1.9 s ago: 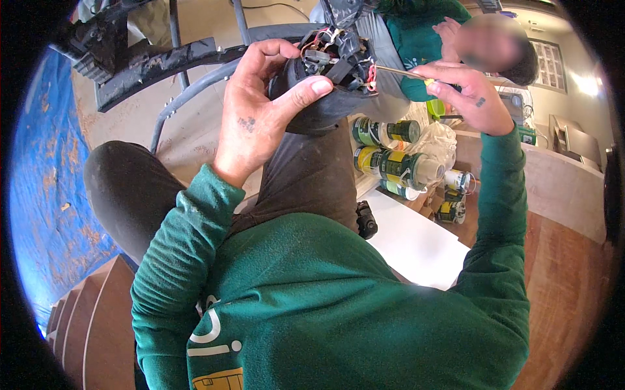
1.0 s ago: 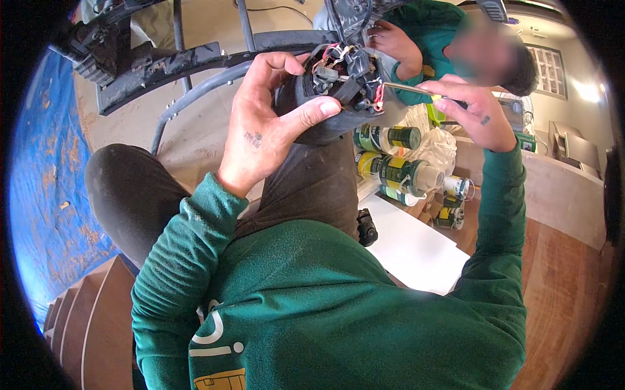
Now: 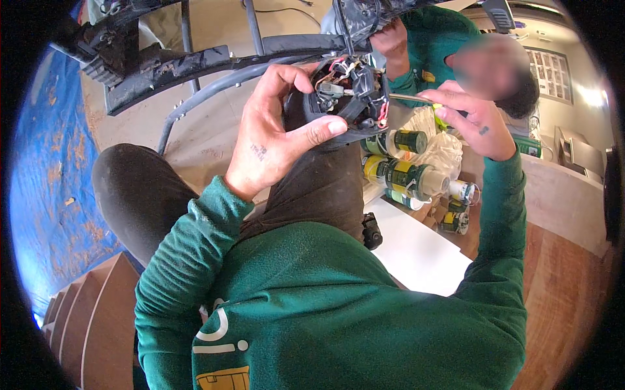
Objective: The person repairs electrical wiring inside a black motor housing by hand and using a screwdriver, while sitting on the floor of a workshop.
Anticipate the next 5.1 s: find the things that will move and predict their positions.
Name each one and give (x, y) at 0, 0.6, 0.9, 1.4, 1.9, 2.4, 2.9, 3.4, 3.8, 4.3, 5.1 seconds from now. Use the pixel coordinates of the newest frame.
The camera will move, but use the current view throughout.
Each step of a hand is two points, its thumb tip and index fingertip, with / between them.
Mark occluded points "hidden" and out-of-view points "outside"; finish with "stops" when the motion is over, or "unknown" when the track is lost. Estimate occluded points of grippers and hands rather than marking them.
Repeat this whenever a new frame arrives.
black motor housing with wires: (345, 96) (343, 102) (342, 103) (345, 106) (340, 110) (335, 110) stops
screwdriver with black and yellow handle: (428, 101) (427, 106) (422, 105) (422, 106) (422, 109) (423, 112) (426, 114) (424, 112) (424, 111) (429, 112) (445, 120)
left hand: (344, 128)/(312, 86) (337, 149)/(311, 97) (331, 154)/(312, 100) (333, 156)/(315, 102) (342, 154)/(302, 95) (332, 144)/(304, 87) (335, 147)/(307, 88) (338, 152)/(318, 96) (338, 157)/(317, 103) (336, 158)/(316, 107) (343, 162)/(318, 107)
right hand: (437, 112)/(422, 95) (436, 116)/(421, 100) (438, 118)/(421, 100) (437, 116)/(419, 99) (438, 120)/(420, 102) (441, 123)/(422, 104) (443, 126)/(424, 106) (441, 126)/(421, 106) (441, 125)/(420, 104) (443, 127)/(425, 106) (471, 135)/(452, 111)

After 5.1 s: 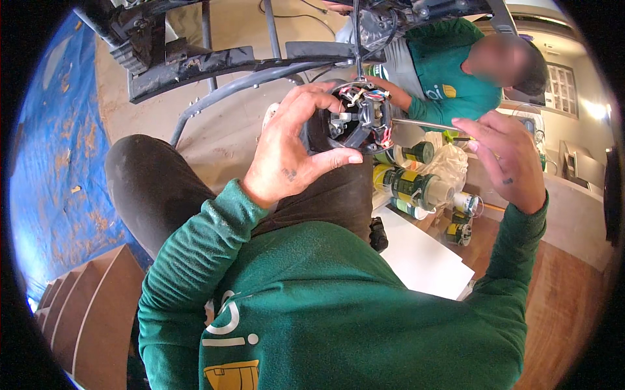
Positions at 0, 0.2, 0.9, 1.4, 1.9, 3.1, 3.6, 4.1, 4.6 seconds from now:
screwdriver with black and yellow handle: (453, 129) (452, 127) (445, 129) (436, 126) (435, 125) (436, 126) (437, 128) stops
right hand: (476, 144)/(460, 120) (473, 145)/(457, 121) (464, 142)/(445, 121) (452, 140)/(433, 120) (450, 140)/(432, 117) (453, 141)/(435, 119) (456, 142)/(435, 121) stops

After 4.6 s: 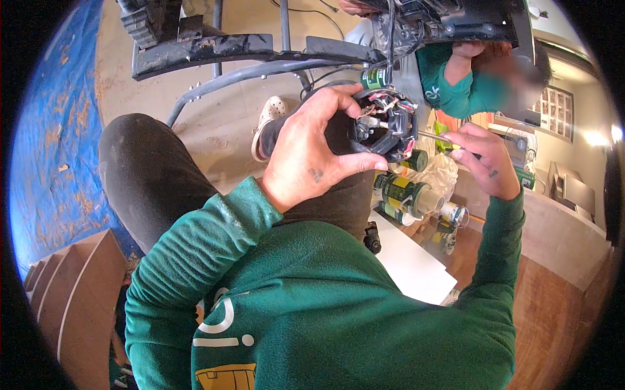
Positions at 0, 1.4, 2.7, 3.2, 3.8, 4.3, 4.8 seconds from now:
black motor housing with wires: (378, 126) (374, 101) (360, 117) (361, 121) (354, 121) (348, 121) (342, 122)
screwdriver with black and yellow handle: (447, 140) (451, 128) (438, 146) (416, 164) (411, 160) (417, 143) (403, 126)
left hand: (380, 170)/(353, 112) (373, 130)/(351, 79) (348, 152)/(338, 70) (354, 121)/(350, 70) (356, 95)/(353, 76) (358, 94)/(351, 73) (353, 95)/(346, 79)
right hand: (461, 157)/(446, 136) (465, 144)/(452, 124) (455, 170)/(448, 154) (434, 182)/(430, 168) (426, 175)/(420, 162) (431, 162)/(426, 147) (421, 140)/(411, 128)

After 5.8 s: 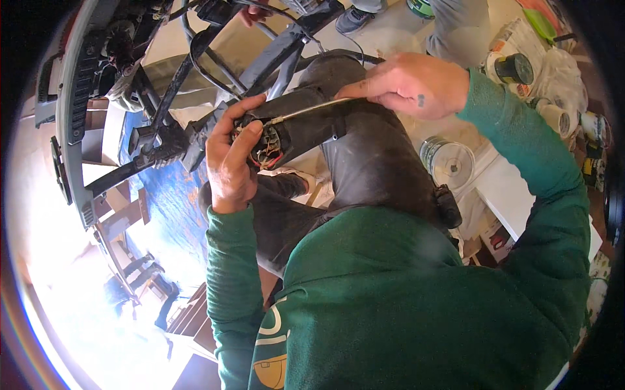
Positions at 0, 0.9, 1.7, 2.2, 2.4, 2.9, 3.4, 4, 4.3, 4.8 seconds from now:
black motor housing with wires: (284, 131) (286, 130) (283, 132) (281, 132) (286, 128) (298, 116) (307, 113) stops
screwdriver with black and yellow handle: (338, 101) (338, 94) (386, 85) (348, 72) (389, 95) (420, 75) (424, 82) (428, 68) (423, 72) (428, 62)
left hand: (255, 123)/(260, 99) (259, 123)/(263, 100) (241, 144)/(262, 98) (269, 167)/(248, 92) (291, 176)/(244, 97) (339, 163)/(269, 102) (332, 158)/(294, 118) stops
right hand: (386, 101)/(343, 97) (379, 94)/(343, 89) (412, 97)/(404, 84) (370, 111)/(358, 90) (415, 118)/(393, 88) (465, 84)/(417, 64) (464, 91)/(415, 69) (462, 78)/(419, 57) (450, 77)/(411, 61) (457, 68)/(415, 51)

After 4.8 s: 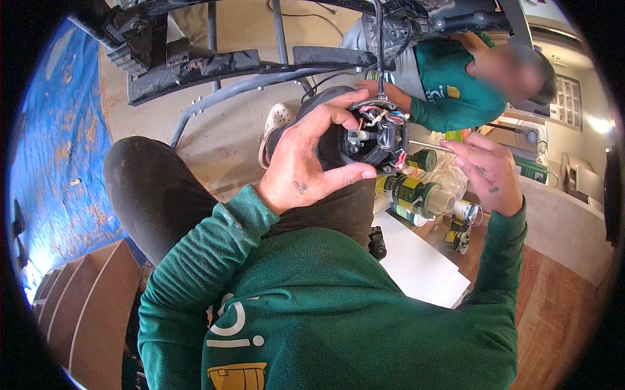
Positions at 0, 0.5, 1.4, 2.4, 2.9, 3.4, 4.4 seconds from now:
black motor housing with wires: (370, 134) (370, 134) (375, 136) (377, 136) (376, 136) (371, 133) (399, 138)
screwdriver with black and yellow handle: (448, 150) (453, 145) (462, 143) (456, 141) (463, 141) (457, 142) (474, 157)
right hand: (461, 161)/(447, 142) (470, 157)/(453, 136) (480, 154)/(463, 135) (468, 150)/(453, 134) (477, 150)/(460, 133) (471, 151)/(453, 134) (488, 167)/(476, 150)

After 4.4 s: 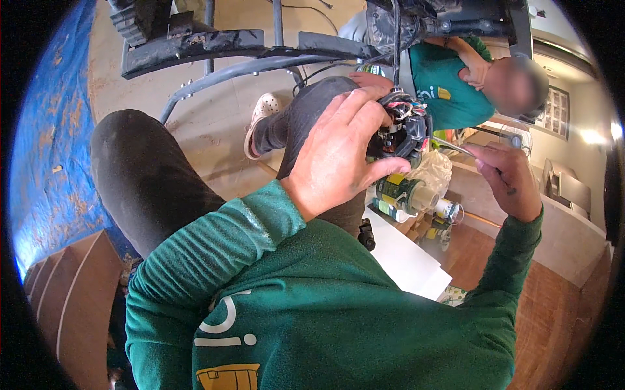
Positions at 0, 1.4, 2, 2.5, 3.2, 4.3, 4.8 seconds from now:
black motor housing with wires: (400, 129) (377, 125) (375, 124) (373, 121) (366, 120) (371, 123) (371, 123)
screwdriver with black and yellow handle: (468, 153) (429, 136) (425, 132) (420, 128) (414, 125) (418, 130) (420, 129)
left hand: (400, 170)/(385, 122) (354, 136)/(349, 123) (349, 131)/(346, 122) (343, 131)/(345, 119) (330, 134)/(339, 119) (361, 120)/(338, 141) (356, 130)/(333, 147)
right hand: (481, 163)/(470, 147) (440, 144)/(427, 131) (438, 140)/(427, 129) (434, 137)/(424, 125) (430, 134)/(420, 122) (432, 135)/(427, 125) (434, 134)/(427, 125)

